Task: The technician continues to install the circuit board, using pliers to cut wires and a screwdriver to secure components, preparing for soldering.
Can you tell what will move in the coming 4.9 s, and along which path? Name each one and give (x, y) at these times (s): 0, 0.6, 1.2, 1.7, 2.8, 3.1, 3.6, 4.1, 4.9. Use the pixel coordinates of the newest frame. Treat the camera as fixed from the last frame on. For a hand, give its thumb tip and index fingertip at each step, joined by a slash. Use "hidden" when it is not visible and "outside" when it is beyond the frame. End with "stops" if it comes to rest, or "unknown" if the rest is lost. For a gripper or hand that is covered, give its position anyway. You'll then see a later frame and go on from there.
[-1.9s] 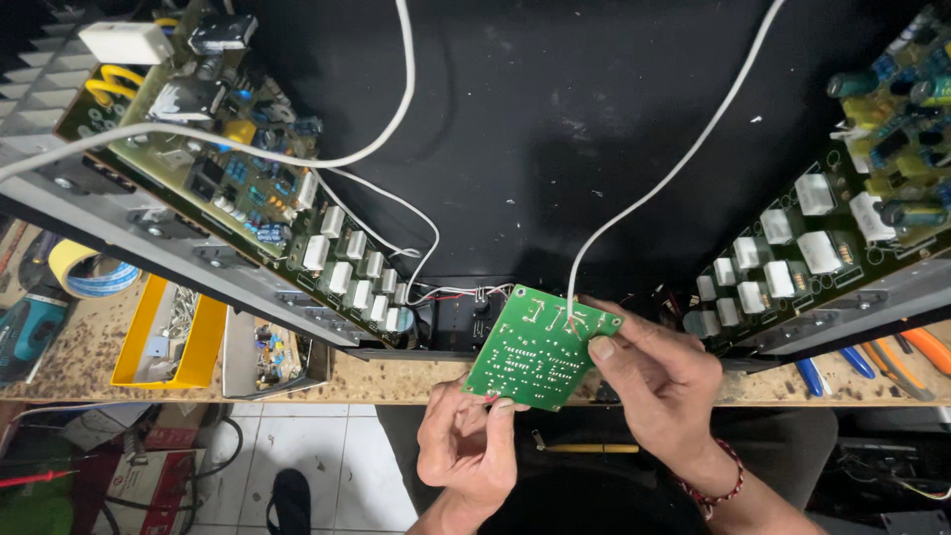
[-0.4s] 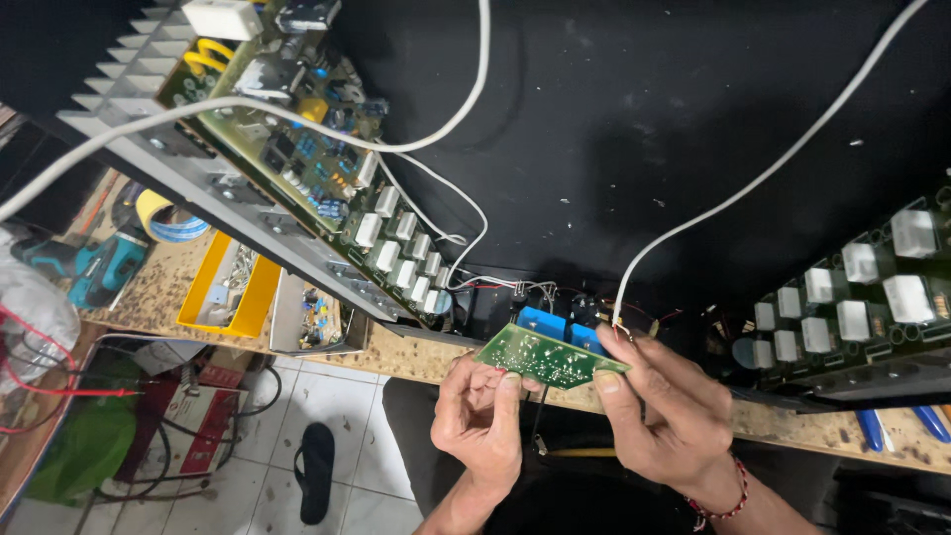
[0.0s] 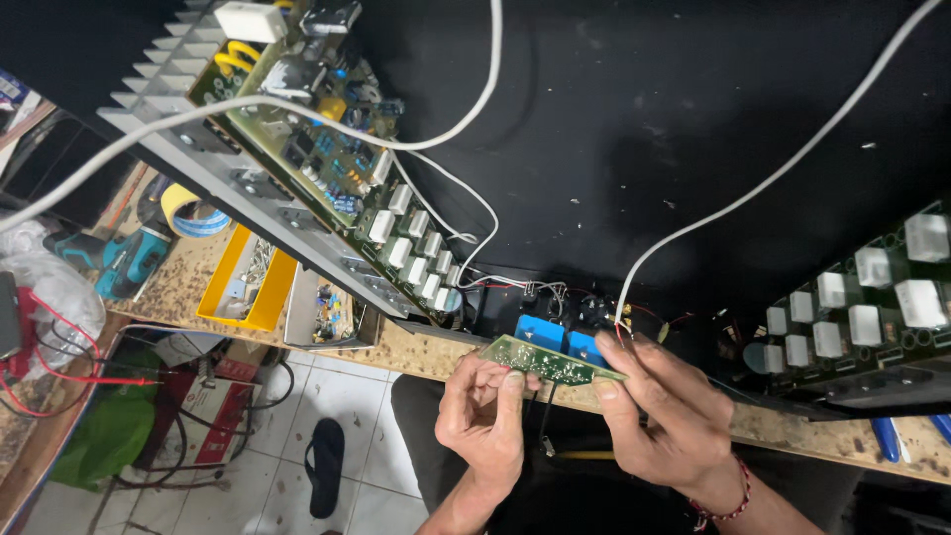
green circuit board with two blue relays: (553, 355) (572, 358) (580, 353) (555, 367) (580, 369) (592, 371) (583, 358) (596, 358) (610, 365)
left hand: (514, 374)/(492, 360) (543, 376)/(525, 342) (559, 386)/(548, 360) (539, 373)/(519, 335) (559, 370)/(537, 335) (573, 370)/(551, 333) (533, 350)/(540, 308) (538, 346)/(548, 312) (569, 421)/(559, 349)
right hand: (612, 374)/(610, 345) (622, 369)/(622, 341) (615, 357)/(614, 321) (614, 371)/(615, 345) (628, 358)/(631, 347) (620, 345)/(626, 320) (627, 328)/(625, 327) (645, 343)/(647, 309) (659, 355)/(664, 330)

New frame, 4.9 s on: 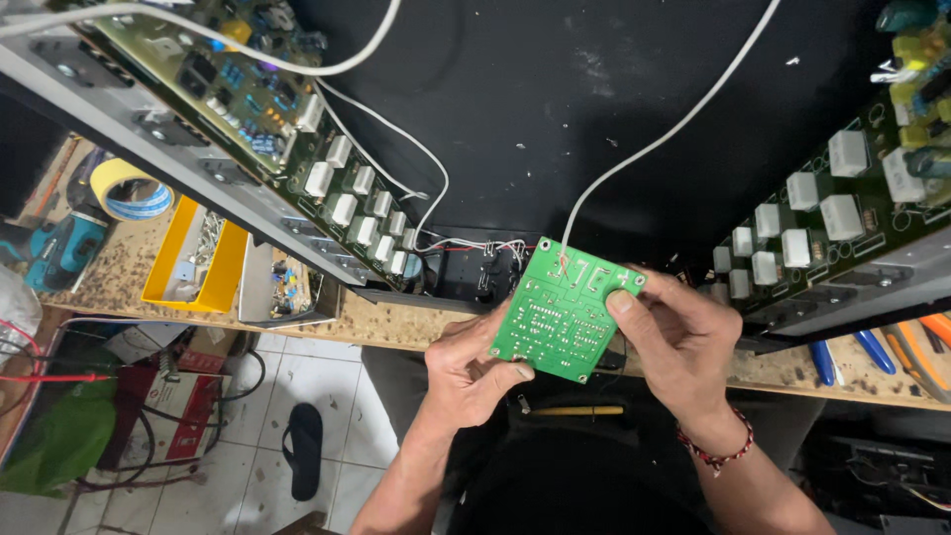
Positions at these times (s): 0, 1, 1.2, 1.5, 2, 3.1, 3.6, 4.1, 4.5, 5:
green circuit board with two blue relays: (566, 311) (566, 303) (570, 305) (580, 305) (573, 302) (508, 323) (486, 284) (505, 279) (520, 271) (518, 262)
left hand: (530, 369)/(516, 299) (530, 359)/(518, 287) (532, 360)/(521, 287) (536, 358)/(530, 285) (528, 351)/(524, 282) (443, 287)/(507, 242) (412, 264)/(491, 219) (421, 263)/(510, 209) (440, 260)/(523, 200) (446, 260)/(506, 185)
right hand: (613, 296)/(617, 272) (615, 298)/(625, 266) (617, 300)/(628, 267) (631, 302)/(639, 272) (620, 302)/(632, 271) (552, 355)/(559, 325) (554, 318)/(544, 310) (559, 323)/(579, 291) (571, 314)/(589, 278) (546, 319)/(582, 250)

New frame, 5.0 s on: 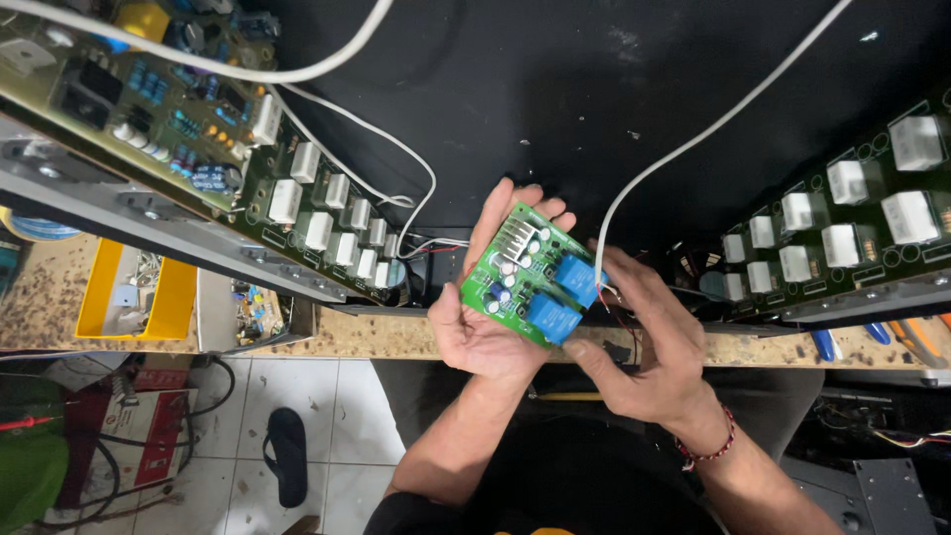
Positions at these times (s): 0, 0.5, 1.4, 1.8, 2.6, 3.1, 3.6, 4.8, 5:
green circuit board with two blue relays: (532, 278) (540, 268) (573, 298) (567, 280) (515, 282) (513, 270) (514, 267) (514, 257) (514, 258)
left hand: (448, 284)/(509, 188) (470, 274)/(505, 197) (482, 314)/(502, 286) (489, 244)/(488, 224) (459, 247)/(473, 227) (450, 284)/(472, 276) (467, 287)/(474, 278) (461, 271)/(474, 251) (462, 273)/(471, 254)
right hand: (568, 341)/(604, 260) (567, 327)/(598, 233) (602, 335)/(614, 248) (589, 309)/(606, 235) (539, 326)/(541, 237) (544, 314)/(538, 223) (542, 311)/(537, 234) (569, 274)/(555, 244) (565, 277)/(552, 249)

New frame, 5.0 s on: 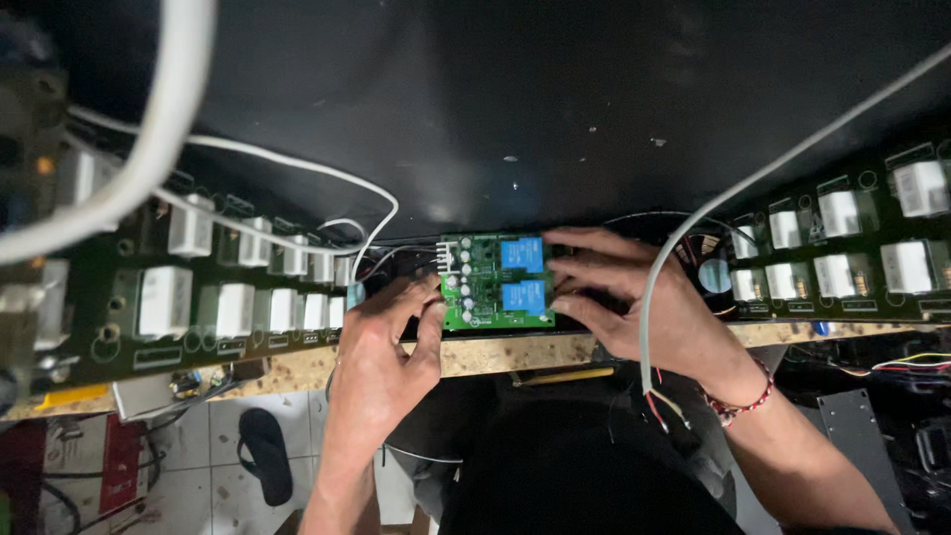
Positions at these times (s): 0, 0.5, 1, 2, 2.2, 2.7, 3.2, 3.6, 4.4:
left hand: (435, 304)/(443, 277) (437, 309)/(444, 291) (441, 313)/(444, 286) (440, 314)/(442, 283) (441, 315)/(443, 285) (444, 317)/(444, 288) (442, 312)/(447, 287) (447, 297)/(455, 286) (467, 307)/(440, 253)
right hand: (559, 299)/(541, 269) (555, 304)/(538, 271) (554, 305)/(539, 271) (548, 301)/(539, 275) (552, 300)/(540, 274) (551, 301)/(541, 279) (554, 297)/(552, 286) (593, 265)/(582, 267) (598, 341)/(594, 323)

